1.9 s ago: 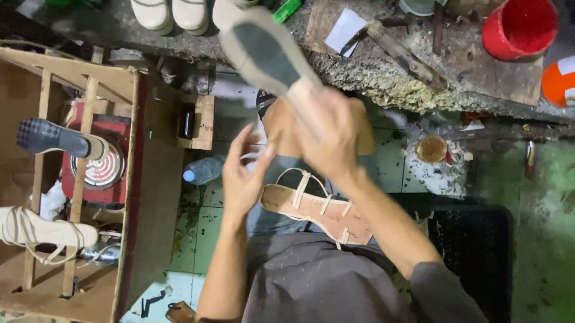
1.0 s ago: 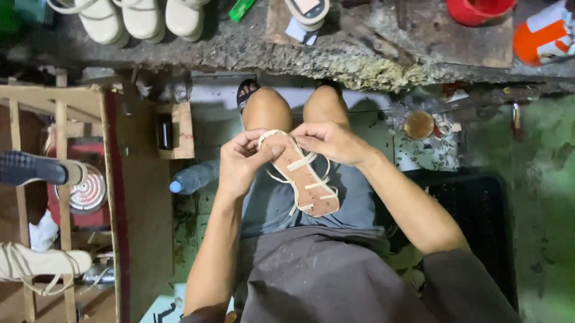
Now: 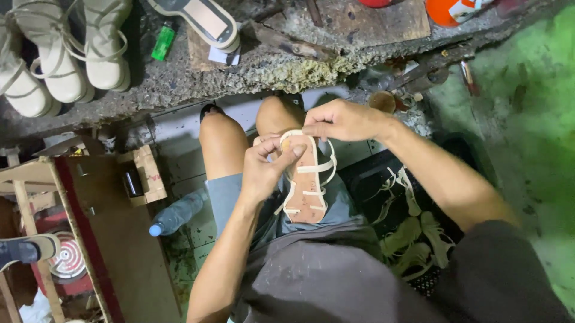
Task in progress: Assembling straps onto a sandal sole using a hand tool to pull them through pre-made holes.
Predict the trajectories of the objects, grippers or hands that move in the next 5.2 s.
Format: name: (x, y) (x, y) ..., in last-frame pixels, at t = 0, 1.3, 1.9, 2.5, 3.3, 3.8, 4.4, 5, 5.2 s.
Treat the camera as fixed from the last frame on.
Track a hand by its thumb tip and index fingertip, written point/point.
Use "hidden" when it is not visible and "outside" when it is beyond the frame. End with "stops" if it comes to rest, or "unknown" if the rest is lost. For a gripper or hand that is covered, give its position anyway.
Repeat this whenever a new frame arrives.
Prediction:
cream strappy sandal upper with tan underside: (304, 178) (303, 177) (280, 129) (225, 177) (258, 214) stops
left hand: (302, 151)/(294, 148) (281, 145)/(287, 152) (210, 166)/(179, 162) (208, 159)/(201, 150) (246, 187)/(232, 156) (254, 206)/(235, 161) (252, 210)/(240, 161) stops
right hand: (304, 133)/(311, 141) (299, 125)/(301, 132) (341, 89)/(335, 80) (276, 183)/(268, 170) (264, 195)/(246, 160) (262, 202)/(250, 170) (263, 197)/(261, 201) (262, 199)/(264, 204) (266, 196)/(265, 198)

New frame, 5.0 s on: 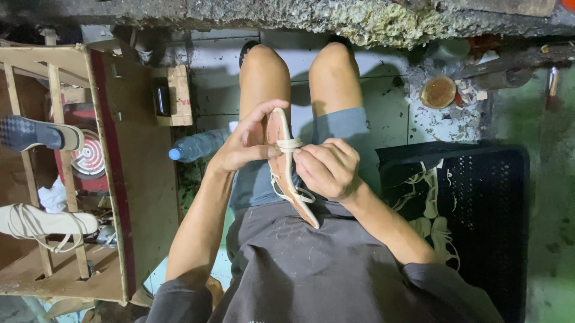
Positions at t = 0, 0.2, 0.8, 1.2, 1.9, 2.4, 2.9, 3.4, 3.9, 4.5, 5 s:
cream strappy sandal upper with tan underside: (287, 169) (288, 167) (294, 169) (296, 168) (296, 165) (299, 162) (298, 161) (292, 161) (298, 164) (318, 165) (329, 164)
left hand: (281, 155)/(285, 103) (285, 155)/(287, 103) (298, 155)/(302, 101) (299, 149)/(306, 99) (297, 143)/(304, 100) (303, 127)/(302, 110) (299, 125)/(296, 107) (295, 135)/(291, 104) (311, 158)/(302, 92) (327, 164)/(318, 90) (338, 164)/(330, 88)
right hand: (297, 150)/(298, 156) (301, 149)/(300, 150) (310, 153)/(308, 120) (315, 152)/(313, 121) (318, 151)/(317, 119) (310, 145)/(315, 142) (318, 148)/(323, 149) (324, 130)/(326, 103) (318, 153)/(307, 112) (337, 113)/(329, 125) (349, 121)/(352, 128)

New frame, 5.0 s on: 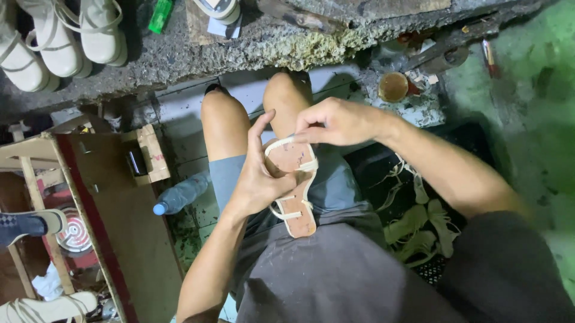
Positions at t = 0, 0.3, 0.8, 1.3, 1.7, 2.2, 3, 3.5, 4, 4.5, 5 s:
cream strappy sandal upper with tan underside: (292, 184) (292, 180) (295, 181) (236, 136) (222, 101) (234, 147) (204, 99) (205, 149) (212, 143) (216, 147) (230, 140)
left hand: (300, 181)/(273, 117) (265, 136)/(285, 139) (274, 159)/(280, 164) (223, 129)/(218, 136) (180, 122)/(165, 115) (238, 156)/(241, 153) (194, 154)/(177, 134) (245, 163)/(234, 141) (250, 165)/(243, 146) (252, 166)/(247, 155) (203, 188)/(201, 169)
right hand: (298, 141)/(303, 146) (297, 138)/(306, 142) (301, 127)/(309, 135) (301, 119)/(287, 141) (281, 146)/(277, 158) (260, 159)/(253, 159) (278, 131)/(277, 117) (253, 151)/(246, 134) (266, 159)/(264, 136) (243, 149)/(236, 140) (288, 147)/(282, 130)

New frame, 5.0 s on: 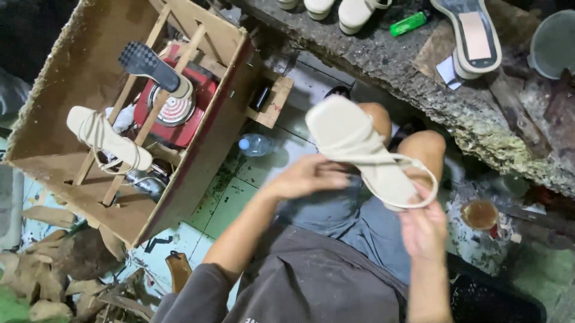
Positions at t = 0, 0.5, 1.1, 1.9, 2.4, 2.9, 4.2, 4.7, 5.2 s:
cream strappy sandal upper with tan underside: (367, 153) (385, 180) (385, 180) (378, 180) (389, 176) (367, 178) (358, 171) (354, 170) (346, 166)
cream and black block-heel outsole: (469, 29) (469, 29) (425, 52) (310, 183) (324, 183) (344, 129) hidden hidden hidden
left hand: (341, 175)/(344, 159) (230, 83)/(227, 72) (382, 142)/(367, 102) (290, 156)/(287, 144) (306, 153)/(298, 131) (338, 150)/(335, 109) (336, 141)/(334, 115) (333, 138)/(330, 117) (325, 132)/(319, 113)
right hand: (409, 199)/(414, 181) (442, 203)/(440, 192) (417, 114)/(486, 87) (435, 206)/(452, 195) (413, 214)/(411, 201) (397, 206)/(391, 198) (383, 197)/(379, 189) (381, 195)/(378, 188) (380, 192)/(380, 189)

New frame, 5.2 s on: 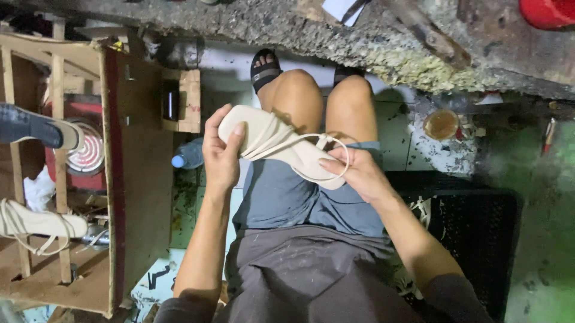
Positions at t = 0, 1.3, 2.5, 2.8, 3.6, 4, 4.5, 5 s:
cream strappy sandal upper with tan underside: (283, 146) (317, 193) (306, 221) (295, 202) (286, 203) (298, 176) (301, 153) (304, 154)
cream and black block-heel outsole: hidden (321, 145) (290, 184) (287, 183) (284, 182) (278, 152) (297, 143) (302, 148)
left hand: (237, 127)/(223, 108) (285, 118)/(323, 115) (275, 150)/(298, 161) (276, 162)/(301, 170) (283, 193)/(297, 174) (255, 166)/(267, 148) (288, 160)/(295, 139) (307, 153)/(300, 143)
right hand: (321, 165)/(322, 159) (312, 156)/(304, 148) (281, 222)/(320, 191) (276, 213)/(310, 181) (275, 204)/(297, 175) (318, 193)/(321, 152) (313, 157)/(311, 137) (313, 156)/(311, 147)

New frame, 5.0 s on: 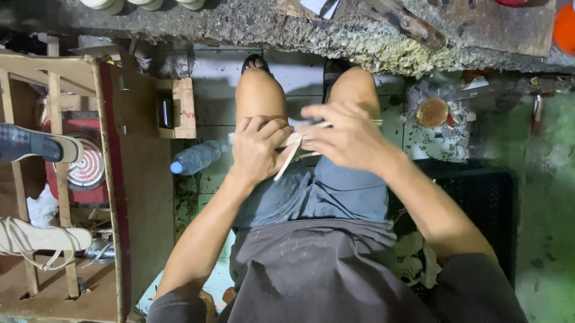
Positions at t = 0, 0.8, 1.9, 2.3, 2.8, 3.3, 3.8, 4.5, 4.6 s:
cream strappy sandal upper with tan underside: (295, 142) (302, 139) (298, 140) (301, 138) (312, 138) (330, 133) (340, 131) (334, 135) (339, 132)
cream and black block-heel outsole: (293, 135) (298, 133) (295, 134) (299, 132) (309, 130) (265, 134) (272, 133) (270, 129) (273, 128)
left hand: (298, 141)/(291, 132) (297, 143)/(295, 133) (300, 141)/(294, 132) (297, 144)/(295, 130) (298, 145)/(297, 132) (326, 137)/(328, 125) (347, 128)/(353, 120) (339, 134)/(349, 123) (340, 135)/(350, 122)
right hand: (303, 142)/(301, 133) (310, 141)/(312, 131) (309, 136)/(308, 130) (312, 138)/(315, 124) (323, 138)/(323, 120) (333, 136)/(335, 119) (346, 131)/(345, 121) (344, 132)/(340, 126) (350, 132)/(344, 122)

